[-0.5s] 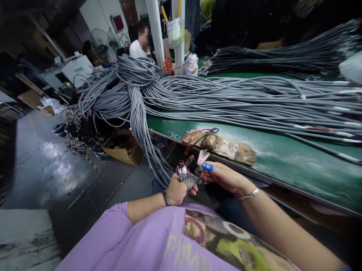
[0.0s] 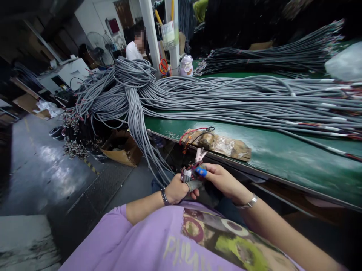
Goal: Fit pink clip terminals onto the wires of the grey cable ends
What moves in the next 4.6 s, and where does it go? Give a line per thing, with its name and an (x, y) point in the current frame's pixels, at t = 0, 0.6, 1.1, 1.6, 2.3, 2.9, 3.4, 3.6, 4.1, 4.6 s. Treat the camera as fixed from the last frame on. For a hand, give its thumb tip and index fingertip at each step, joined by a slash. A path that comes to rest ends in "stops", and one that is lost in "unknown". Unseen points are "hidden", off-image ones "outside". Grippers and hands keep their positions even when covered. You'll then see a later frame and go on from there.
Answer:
bunch of grey cable ends: (187, 176) (181, 174) (181, 175) (177, 172) (174, 168) (181, 174) (176, 167) (180, 164) (185, 164) (182, 169)
left hand: (204, 183)/(200, 188) (198, 177)/(196, 185) (197, 176)/(193, 181) (191, 171)/(191, 180) (189, 167)/(187, 174) (195, 173)/(192, 181) (192, 169)/(190, 175) (196, 169)/(193, 173) (201, 168)/(197, 174) (199, 172)/(196, 178)
right hand: (198, 171)/(197, 176) (194, 170)/(195, 176) (190, 172)/(194, 174) (194, 171)/(196, 175) (195, 174)/(199, 179) (193, 170)/(196, 175) (206, 158)/(202, 165) (204, 153)/(199, 161) (206, 147)/(194, 155) (204, 150)/(197, 157)

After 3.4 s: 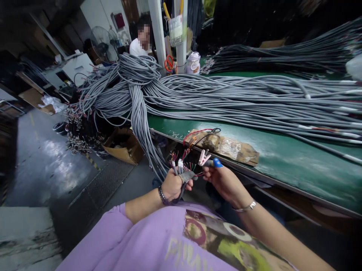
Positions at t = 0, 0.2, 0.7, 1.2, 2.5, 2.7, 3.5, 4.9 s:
bunch of grey cable ends: (179, 168) (183, 165) (188, 165) (185, 170) (183, 168) (184, 165) (186, 166) (184, 172)
left hand: (195, 171)/(192, 177) (199, 171)/(196, 175) (205, 171)/(200, 176) (202, 175)/(198, 181) (200, 173)/(197, 178) (202, 171)/(198, 175) (204, 172)/(199, 175) (200, 176)/(197, 183)
right hand: (211, 160)/(205, 167) (209, 155)/(203, 163) (211, 149)/(197, 157) (209, 152)/(201, 159) (206, 153)/(202, 158) (208, 152)/(202, 158) (210, 150)/(202, 156) (202, 178)/(202, 179)

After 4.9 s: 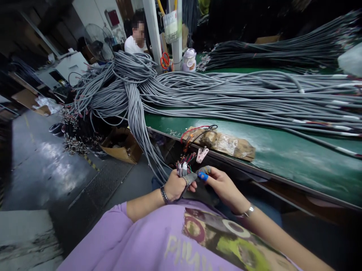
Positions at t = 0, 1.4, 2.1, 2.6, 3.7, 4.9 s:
bunch of grey cable ends: (183, 170) (185, 163) (181, 163) (181, 165) (179, 169) (183, 168)
left hand: (199, 174)/(195, 181) (202, 166)/(201, 172) (198, 164)/(198, 170) (197, 166)/(197, 172) (194, 174)/(195, 172) (197, 171)/(199, 170)
right hand: (200, 175)/(200, 176) (206, 147)/(199, 156) (206, 148)/(199, 157) (210, 150)/(200, 159) (207, 155)/(199, 161) (218, 158)/(210, 164)

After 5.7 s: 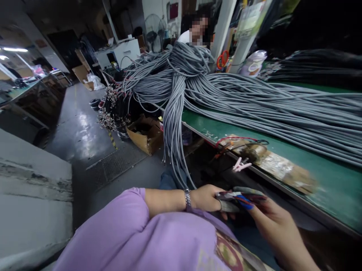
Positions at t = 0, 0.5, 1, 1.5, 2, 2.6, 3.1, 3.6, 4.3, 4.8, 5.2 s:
bunch of grey cable ends: (225, 196) (202, 173) (212, 182) (212, 180) (212, 180) (204, 171) (212, 172) (212, 175) (207, 172) (205, 168) (217, 169)
left hand: (243, 215)/(238, 211) (216, 171)/(219, 175) (229, 190)/(222, 189) (230, 192)/(221, 188) (230, 194)/(221, 192) (220, 176)/(213, 179) (230, 180)/(220, 183) (231, 183)/(220, 185) (225, 177)/(216, 181) (224, 172)/(214, 176) (240, 179)/(225, 180)
right hand: (240, 200)/(236, 193) (242, 192)/(240, 192) (224, 193)/(224, 196) (221, 183)/(223, 186) (224, 183)/(224, 188) (228, 181)/(225, 184) (230, 180)/(223, 175) (228, 176)/(226, 181) (228, 177)/(226, 181) (229, 180)/(227, 182) (256, 162)/(238, 168)

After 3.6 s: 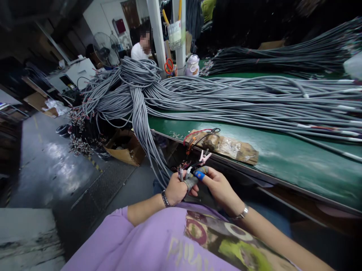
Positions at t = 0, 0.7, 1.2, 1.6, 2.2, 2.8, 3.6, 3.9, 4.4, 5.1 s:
bunch of grey cable ends: (185, 175) (181, 174) (178, 171) (187, 168) (188, 168) (186, 168) (187, 169) (184, 169) (186, 168) (190, 175)
left hand: (200, 177)/(195, 181) (194, 174)/(191, 179) (192, 169)/(188, 174) (203, 173)/(196, 175) (205, 171)/(199, 174) (203, 172)/(196, 175) (203, 173)/(198, 175) (201, 170)/(195, 174) (202, 169)/(197, 173) (207, 181)/(201, 184)
right hand: (195, 172)/(197, 177) (196, 174)/(198, 176) (198, 175)/(199, 176) (212, 153)/(203, 161) (211, 149)/(202, 161) (210, 151)/(201, 159) (214, 150)/(203, 159) (210, 151)/(201, 158) (210, 149)/(200, 154) (199, 176)/(200, 179)

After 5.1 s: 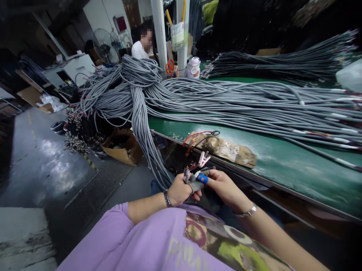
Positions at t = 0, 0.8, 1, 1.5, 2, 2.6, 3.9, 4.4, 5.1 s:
bunch of grey cable ends: (189, 177) (183, 169) (186, 169) (187, 170) (185, 169) (187, 170) (185, 171) (187, 171) (189, 177)
left hand: (206, 183)/(200, 186) (199, 171)/(192, 175) (202, 171)/(195, 175) (204, 173)/(197, 177) (201, 171)/(193, 175) (203, 172)/(196, 177) (201, 172)/(197, 175) (203, 172)/(199, 176) (207, 184)/(200, 188)
right hand: (199, 178)/(199, 180) (210, 156)/(202, 163) (211, 154)/(202, 162) (212, 152)/(203, 160) (211, 155)/(204, 162) (213, 152)/(203, 158) (212, 154)/(201, 162) (211, 152)/(202, 161) (198, 178)/(198, 182)

